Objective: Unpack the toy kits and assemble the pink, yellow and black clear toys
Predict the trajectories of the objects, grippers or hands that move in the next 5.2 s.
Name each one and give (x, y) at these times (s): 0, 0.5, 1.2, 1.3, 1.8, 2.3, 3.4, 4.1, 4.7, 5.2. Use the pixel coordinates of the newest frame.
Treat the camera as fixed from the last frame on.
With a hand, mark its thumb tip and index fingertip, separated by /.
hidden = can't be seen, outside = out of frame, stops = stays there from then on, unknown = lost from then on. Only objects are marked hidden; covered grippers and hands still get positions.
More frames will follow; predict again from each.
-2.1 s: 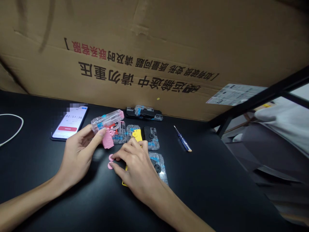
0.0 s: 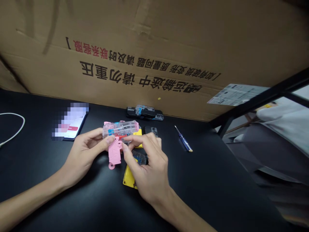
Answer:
clear toy gun body with pink tip: (121, 130) (118, 130) (117, 132) (116, 132) (115, 132) (114, 131) (112, 133) stops
pink toy grip piece: (115, 152) (118, 150) (118, 151) (117, 151) (121, 150) (127, 146) stops
left hand: (115, 136)/(120, 128) (119, 138)/(117, 124) (111, 129)/(117, 135) (110, 129)/(116, 138) (114, 131)/(121, 137) (117, 138)/(115, 136) (119, 137)/(119, 130) (119, 139)/(120, 130) (118, 134)/(120, 133) (119, 136)/(122, 133)
right hand: (126, 142)/(123, 144) (118, 147)/(119, 143) (121, 148)/(118, 144) (121, 147)/(118, 144) (125, 143)/(122, 142) (126, 141)/(125, 143) (129, 138)/(125, 136) (124, 145)/(124, 140) (122, 145)/(123, 140) (125, 144)/(125, 140)

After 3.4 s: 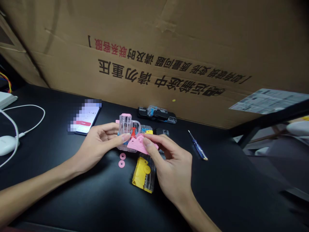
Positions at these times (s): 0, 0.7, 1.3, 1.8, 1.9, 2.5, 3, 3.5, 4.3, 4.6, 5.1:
clear toy gun body with pink tip: (127, 131) (126, 131) (126, 133) (127, 133) (126, 134) (127, 133) (123, 129) (121, 130) (104, 132) (102, 133) (101, 133)
pink toy grip piece: (141, 145) (143, 146) (142, 146) (142, 146) (142, 146) (145, 147) (151, 142) (152, 140) (127, 150) (108, 163) (112, 156)
left hand: (135, 136)/(134, 130) (134, 139)/(134, 130) (133, 133)/(134, 132) (134, 136)/(135, 133) (134, 135)/(136, 132) (134, 137)/(135, 131) (130, 130)/(127, 127) (128, 131)/(125, 125) (111, 116)/(114, 124) (109, 113)/(112, 124) (109, 115)/(111, 123)
right hand: (143, 139)/(139, 137) (138, 146)/(139, 140) (136, 145)/(138, 140) (138, 145)/(139, 141) (140, 143)/(140, 141) (142, 143)/(142, 144) (150, 138)/(149, 139) (150, 138)/(151, 138) (130, 146)/(130, 148) (109, 157)/(112, 161) (115, 148)/(119, 152)

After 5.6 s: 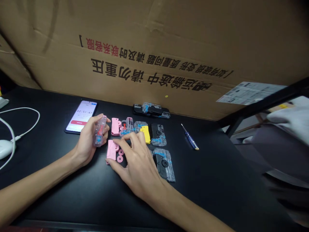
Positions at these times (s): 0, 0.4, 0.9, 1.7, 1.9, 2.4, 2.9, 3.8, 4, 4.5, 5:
clear toy gun body with pink tip: (100, 131) (100, 131) (100, 132) (100, 132) (100, 132) (100, 132) (100, 132) (106, 135) (119, 134) (127, 136) (129, 138)
left hand: (107, 114)/(109, 122) (106, 114)/(108, 122) (107, 114)/(109, 122) (107, 115)/(109, 123) (107, 114)/(109, 123) (107, 115)/(109, 123) (107, 115)/(109, 123) (107, 120)/(116, 120) (119, 122)/(124, 118) (126, 132)/(123, 119) (130, 143)/(115, 132)
right hand: (108, 158)/(112, 144) (104, 168)/(112, 144) (109, 162)/(114, 144) (109, 159)/(115, 140) (108, 164)/(114, 144) (121, 158)/(123, 151) (122, 157)/(120, 155) (129, 144)/(124, 143) (126, 143)/(130, 119) (131, 144)/(137, 120) (131, 147)/(134, 130)

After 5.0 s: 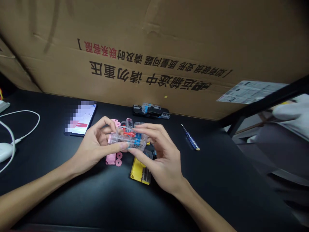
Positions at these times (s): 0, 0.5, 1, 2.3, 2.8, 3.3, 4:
clear toy gun body with pink tip: (127, 139) (133, 137) (135, 137) (122, 155) (124, 158) (126, 160) (127, 156)
left hand: (129, 144)/(114, 133) (132, 147)/(128, 132) (130, 144)/(130, 133) (127, 136)/(124, 131) (124, 133)/(121, 124) (124, 143)/(118, 141) (123, 147)/(117, 145)
right hand: (131, 148)/(133, 131) (137, 145)/(146, 129) (139, 145)/(147, 126) (124, 170)/(125, 136) (126, 175)/(123, 134) (127, 177)/(125, 149) (127, 172)/(124, 142)

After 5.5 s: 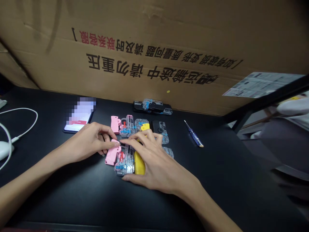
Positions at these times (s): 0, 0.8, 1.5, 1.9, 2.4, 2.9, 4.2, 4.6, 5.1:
pink toy grip piece: (112, 154) (112, 154) (119, 153) stops
clear toy gun with yellow grip: (141, 164) (141, 164) (141, 164) (147, 163) (149, 164) (150, 163) (153, 164) stops
left hand: (123, 147)/(117, 145) (122, 147)/(114, 144) (118, 125)/(108, 134) (115, 125)/(109, 136) (127, 149)/(136, 138) (127, 150)/(137, 136) (126, 153)/(139, 142) (124, 155)/(140, 143) (125, 159)/(142, 147)
right hand: (123, 178)/(120, 145) (123, 177)/(119, 144) (138, 162)/(137, 132) (139, 171)/(138, 143) (138, 175)/(138, 145) (142, 187)/(139, 143) (149, 183)/(145, 147) (145, 186)/(142, 145) (166, 135)/(154, 128)

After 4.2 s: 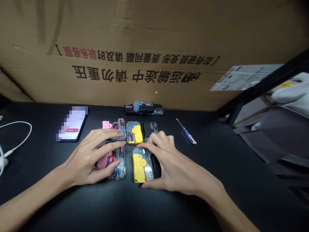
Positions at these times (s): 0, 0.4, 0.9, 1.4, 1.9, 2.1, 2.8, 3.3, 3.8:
clear toy gun with yellow grip: (143, 165) (140, 165) (141, 165) (141, 165) (141, 165) (141, 166) (139, 174) (140, 175) (143, 174)
left hand: (115, 157)/(125, 144) (114, 159)/(126, 145) (115, 163)/(129, 149) (115, 162)/(127, 150) (117, 168)/(133, 155) (120, 182)/(139, 166) (118, 200)/(143, 189) (134, 189)/(140, 156) (136, 187)/(137, 156)
right hand: (142, 186)/(136, 149) (136, 188)/(132, 147) (155, 135)/(144, 129) (153, 136)/(146, 129) (141, 146)/(132, 136) (142, 145)/(133, 136) (148, 139)/(138, 135) (148, 139)/(141, 138) (151, 141)/(141, 139)

